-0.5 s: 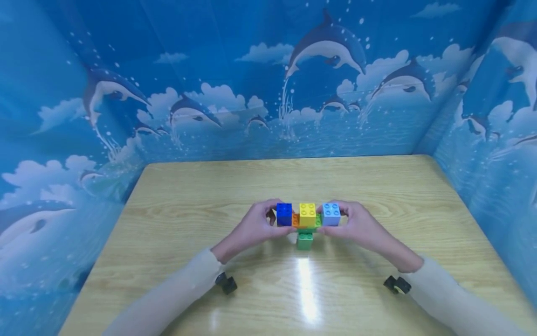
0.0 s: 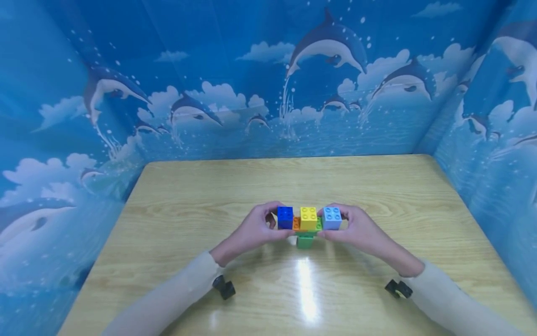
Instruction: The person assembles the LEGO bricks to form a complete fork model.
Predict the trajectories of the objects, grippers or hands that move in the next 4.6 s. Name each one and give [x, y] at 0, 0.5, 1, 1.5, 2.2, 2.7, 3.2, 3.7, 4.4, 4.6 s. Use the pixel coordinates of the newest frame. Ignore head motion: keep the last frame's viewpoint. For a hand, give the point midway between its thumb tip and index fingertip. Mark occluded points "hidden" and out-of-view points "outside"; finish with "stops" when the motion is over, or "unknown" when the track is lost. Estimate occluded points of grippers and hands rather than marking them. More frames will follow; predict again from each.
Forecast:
left hand: [292, 224] [290, 229] [290, 227] [288, 228] [288, 230] [285, 224] [280, 228] [281, 225] [278, 215] [277, 215]
right hand: [318, 224] [318, 228] [320, 229] [319, 226] [319, 229] [323, 222] [333, 226] [331, 222] [322, 215] [319, 215]

